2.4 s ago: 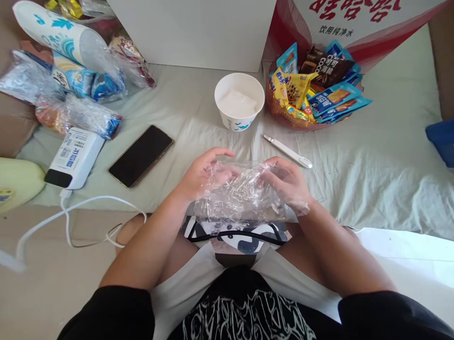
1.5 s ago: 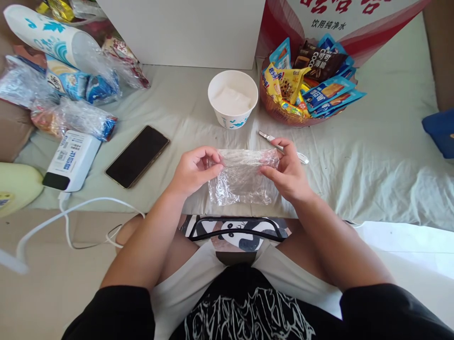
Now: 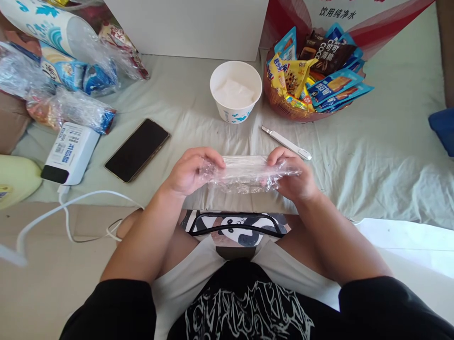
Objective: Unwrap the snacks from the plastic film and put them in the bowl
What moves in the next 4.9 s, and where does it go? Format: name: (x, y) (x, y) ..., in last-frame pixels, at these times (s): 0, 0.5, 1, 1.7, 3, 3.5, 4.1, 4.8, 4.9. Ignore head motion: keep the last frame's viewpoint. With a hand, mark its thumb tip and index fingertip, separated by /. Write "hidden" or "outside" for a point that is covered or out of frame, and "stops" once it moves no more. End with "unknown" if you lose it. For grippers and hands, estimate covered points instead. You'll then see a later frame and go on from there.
clear plastic film: (247, 172) (247, 151) (245, 160) (246, 169) hidden hidden hidden hidden hidden
clear plastic film: (82, 110) (82, 110) (82, 110) (82, 110) (82, 110) (77, 109) (135, 86) (239, 157) (239, 158)
blue and brown snack packets: (94, 115) (94, 115) (94, 115) (94, 115) (94, 115) (87, 115) (142, 93) (232, 153) (236, 154)
left hand: (216, 156)/(218, 168) (218, 153)/(212, 138) (248, 182)/(248, 152) (243, 174)/(242, 158) (198, 168)/(205, 173) unknown
right hand: (275, 155)/(269, 166) (261, 155)/(270, 149) (244, 182)/(242, 173) (244, 179)/(256, 174) (219, 106)/(222, 104) (87, 124)/(99, 111) (128, 129)/(141, 108) (236, 172)/(245, 148) (237, 168)/(247, 154)

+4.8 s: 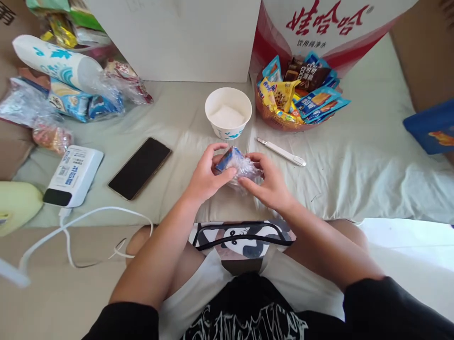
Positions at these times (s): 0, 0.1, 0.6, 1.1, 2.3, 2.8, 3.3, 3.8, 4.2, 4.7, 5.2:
clear plastic film: (240, 167) (240, 168) (227, 159) (227, 156) (240, 170) (238, 173) (242, 154) (250, 172) (237, 194) (235, 192) (242, 200)
blue and brown snack packets: (233, 163) (236, 164) (220, 155) (222, 155) (236, 167) (241, 174) (243, 154) (243, 154) (239, 168) (238, 173) (240, 176)
white utility knife: (282, 152) (282, 152) (278, 149) (248, 164) (272, 151) (282, 155) stops
left hand: (237, 170)/(229, 148) (239, 173)/(232, 148) (221, 165)/(218, 156) (230, 172)/(216, 141) (244, 189)/(235, 160) (216, 160)/(211, 160) (202, 156)/(196, 142) (207, 176)/(210, 179) (217, 181)/(211, 180) (220, 171)/(217, 181) (217, 171)/(210, 174)
right hand: (238, 182)/(244, 159) (238, 178)/(246, 164) (280, 156)/(279, 150) (255, 172)/(248, 176) (274, 162)/(266, 153) (262, 174)/(252, 170) (287, 158)/(285, 146) (293, 174)/(286, 181) (266, 176)/(263, 181) (243, 190)/(236, 164) (239, 190)/(237, 170)

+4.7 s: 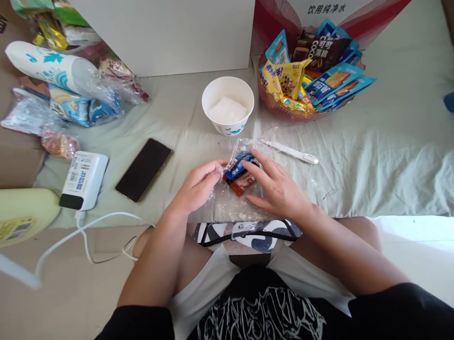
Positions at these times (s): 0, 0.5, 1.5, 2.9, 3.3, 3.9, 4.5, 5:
clear plastic film: (238, 194) (245, 202) (237, 203) (240, 194) (244, 191) (247, 191) stops
blue and brown snack packets: (241, 173) (243, 176) (244, 186) (355, 80) (309, 90) (302, 90) (298, 91) (297, 92)
left hand: (222, 172)/(219, 181) (218, 172)/(212, 175) (210, 164)/(208, 166) (204, 161)/(202, 163) (209, 161)/(207, 163) stops
right hand: (247, 190)/(238, 163) (243, 190)/(240, 169) (249, 192)/(241, 179) (344, 87)/(348, 67) (327, 81)/(321, 79) (307, 97)/(302, 87) (303, 101)/(297, 100) (300, 102)/(295, 97)

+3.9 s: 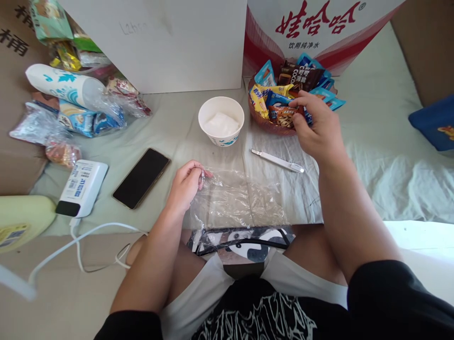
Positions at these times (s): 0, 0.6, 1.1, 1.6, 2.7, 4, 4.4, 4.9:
clear plastic film: (240, 198) (242, 197) (242, 197) (242, 197) (244, 195) (235, 189) (241, 190) (239, 185)
left hand: (204, 171)/(203, 173) (204, 171)/(204, 173) (204, 173)/(202, 173) (204, 172)/(203, 173) (205, 192)/(204, 194) (195, 175)/(184, 167) (189, 166)/(187, 167) (183, 160)/(187, 169)
right hand: (290, 115)/(286, 107) (288, 118)/(283, 117) (285, 119)/(281, 115) (290, 120)/(281, 111) (280, 157)/(283, 159) (275, 163)/(285, 144) (277, 169)/(287, 169) (285, 162)/(295, 166)

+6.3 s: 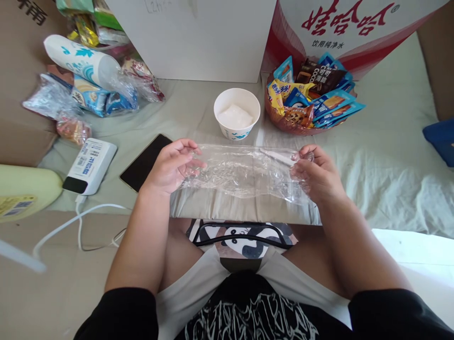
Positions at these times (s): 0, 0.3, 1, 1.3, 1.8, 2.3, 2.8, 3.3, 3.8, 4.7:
clear plastic film: (246, 173) (251, 170) (239, 204) (236, 193) (254, 191) (267, 205) (252, 192) (257, 197) (249, 183) (250, 187)
left hand: (194, 154)/(193, 148) (189, 159)/(187, 141) (216, 182)/(224, 159) (193, 147)/(195, 141) (224, 168)/(208, 146) (251, 183)/(229, 151) (243, 186)/(236, 166) (238, 188)/(234, 190) (237, 168)/(231, 163) (251, 190)/(246, 183)
right hand: (298, 158)/(302, 154) (322, 160)/(317, 136) (254, 187)/(246, 163) (258, 175)/(255, 157) (274, 163)/(277, 147) (282, 173)/(287, 155) (272, 180)/(277, 167) (282, 184)/(279, 188) (269, 179)/(266, 180) (256, 187)/(257, 184)

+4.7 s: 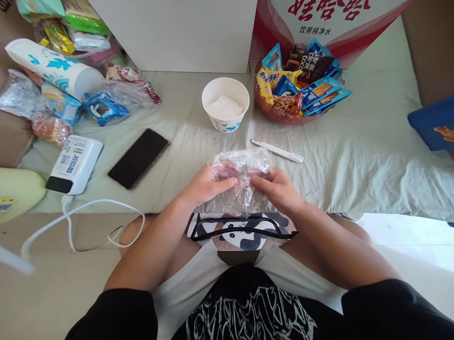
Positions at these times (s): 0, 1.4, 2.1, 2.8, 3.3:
clear plastic film: (242, 178) (246, 152) (243, 165) (244, 169) (241, 166)
left hand: (242, 181)/(238, 175) (232, 171)/(229, 165) (242, 177)/(239, 158) (240, 176)/(234, 172) (233, 170)/(220, 161)
right hand: (247, 178)/(249, 175) (256, 168)/(259, 167) (240, 178)/(239, 178) (244, 171)/(252, 155) (240, 170)/(243, 169)

